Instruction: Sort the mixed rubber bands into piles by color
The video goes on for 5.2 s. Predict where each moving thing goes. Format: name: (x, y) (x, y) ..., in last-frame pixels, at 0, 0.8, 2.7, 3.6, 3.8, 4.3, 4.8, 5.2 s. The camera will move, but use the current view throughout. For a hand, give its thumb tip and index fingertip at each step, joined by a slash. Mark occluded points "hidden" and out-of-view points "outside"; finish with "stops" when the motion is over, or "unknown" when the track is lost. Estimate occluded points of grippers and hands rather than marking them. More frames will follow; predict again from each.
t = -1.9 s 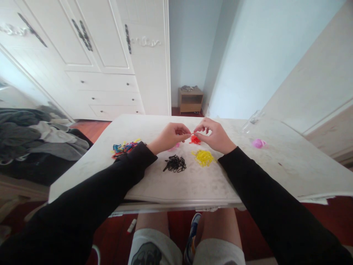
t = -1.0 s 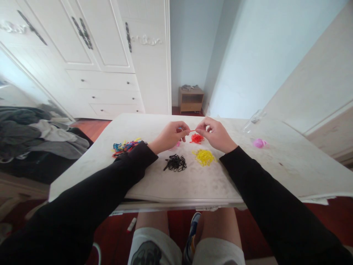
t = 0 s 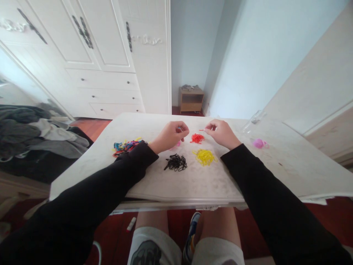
left hand: (188, 133)/(187, 135) (183, 127)/(180, 128) (114, 151)/(120, 147) (118, 145)/(119, 148) (117, 144)/(119, 146) (119, 145)/(118, 145) stops
right hand: (205, 130)/(207, 132) (205, 132)/(206, 135) (216, 139)/(216, 141) (222, 135)/(223, 139) (220, 136)/(221, 139) (205, 124)/(206, 127) (208, 125)/(203, 120) (210, 123)/(206, 114)

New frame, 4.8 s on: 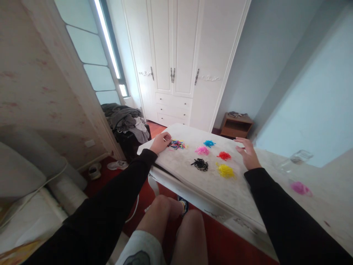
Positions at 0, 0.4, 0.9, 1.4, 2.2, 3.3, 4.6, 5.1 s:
left hand: (171, 140)/(170, 140) (171, 140)/(170, 139) (172, 141)/(173, 142) (172, 139)/(174, 141) (211, 139)/(213, 136) (212, 144)/(213, 141) (214, 144)/(213, 146) (215, 146)/(214, 145)
right hand: (236, 146)/(233, 142) (239, 146)/(237, 138) (243, 145)/(243, 136) (255, 148)/(254, 141) (227, 141)/(223, 142) (222, 146)/(214, 144) (216, 147)/(216, 145) (216, 146)/(216, 147)

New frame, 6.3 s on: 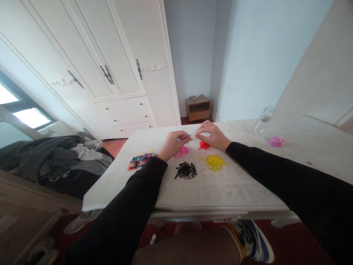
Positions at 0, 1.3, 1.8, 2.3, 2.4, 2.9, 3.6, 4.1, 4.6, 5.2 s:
yellow rubber band: (193, 136) (201, 127) (208, 149) (208, 154) (210, 157) hidden hidden hidden hidden hidden
blue rubber band: hidden hidden hidden hidden hidden (193, 140) (196, 142) (197, 140) (198, 134) (199, 142)
left hand: (190, 139)/(190, 140) (189, 136)/(188, 138) (191, 138)/(189, 136) (192, 138)/(189, 137) (192, 138)/(189, 137) (195, 142)/(190, 138) (197, 146)/(194, 140) (194, 141)/(193, 142) (192, 139)/(191, 140) (194, 143)/(193, 142)
right hand: (196, 134)/(196, 137) (202, 123)/(204, 126) (208, 150)/(208, 149) (206, 152)/(208, 156) (205, 153)/(209, 157) (202, 150)/(205, 155) (198, 143)/(199, 145) (199, 139)/(201, 142) (206, 129)/(208, 131) (202, 143)/(205, 143)

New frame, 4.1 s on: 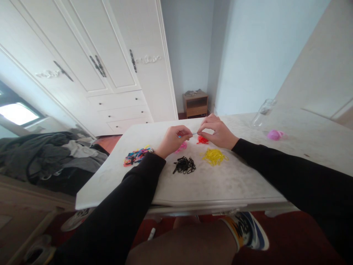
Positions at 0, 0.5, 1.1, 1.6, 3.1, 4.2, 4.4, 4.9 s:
blue rubber band: (195, 134) (196, 128) (197, 135) (197, 137) (203, 153) stops
right hand: (197, 133)/(199, 136) (204, 122)/(207, 124) (200, 137)/(203, 137) (198, 137)/(201, 138) (201, 145)/(202, 146) (203, 153)/(206, 154) stops

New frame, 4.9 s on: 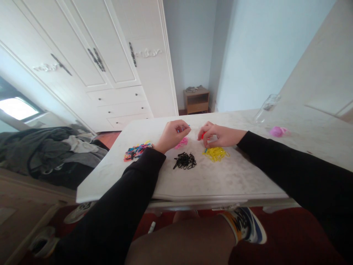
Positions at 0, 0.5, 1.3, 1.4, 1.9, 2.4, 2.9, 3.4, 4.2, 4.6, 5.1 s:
blue rubber band: (205, 150) (198, 135) (180, 129) hidden hidden hidden hidden hidden hidden hidden hidden
small bunch of dark rubber bands: hidden hidden hidden hidden hidden hidden hidden hidden hidden (172, 132) (193, 129)
left hand: (190, 130)/(189, 132) (197, 138)/(196, 134) (180, 127)/(178, 127) (181, 127)/(178, 127) (169, 119)/(171, 118) (135, 144)/(135, 142) (132, 150)/(131, 147) (132, 152)/(129, 145) (139, 146)/(135, 142) (181, 133)/(177, 130) (200, 133)/(198, 128)
right hand: (204, 149)/(208, 150) (199, 132)/(202, 134) (202, 126)/(200, 123) (202, 126)/(200, 122) (205, 125)/(203, 124) (207, 125)/(204, 123) (208, 126)/(205, 123) (208, 127)/(205, 124) (208, 127)/(205, 125) (207, 124)/(206, 124) (199, 131)/(199, 131)

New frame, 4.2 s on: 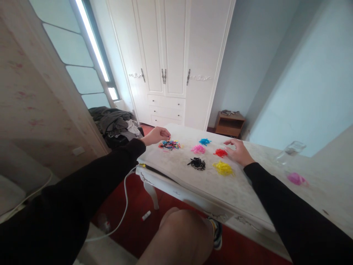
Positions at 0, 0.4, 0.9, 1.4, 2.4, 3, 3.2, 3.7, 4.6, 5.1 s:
red rubber band: hidden hidden hidden (215, 147) (217, 145) (234, 136) (229, 142) hidden hidden hidden
small bunch of dark rubber bands: hidden (196, 140) (213, 144) (211, 144) (212, 143) (210, 140) (211, 141) (214, 144) stops
left hand: (172, 141)/(170, 138) (202, 143)/(200, 140) (217, 149)/(217, 145) (215, 151)/(215, 146) (214, 145)/(213, 146) (212, 141)/(211, 142) (214, 143)/(214, 141) (217, 146)/(216, 146) (215, 147)/(215, 141) (216, 150)/(216, 142)
right hand: (226, 148)/(224, 145) (226, 145)/(225, 145) (216, 147)/(216, 147) (215, 148)/(215, 149) (219, 144)/(221, 147) (236, 138)/(237, 140) (230, 141)/(232, 143) (220, 145)/(222, 146) (227, 145)/(229, 146) (224, 146)/(225, 147)

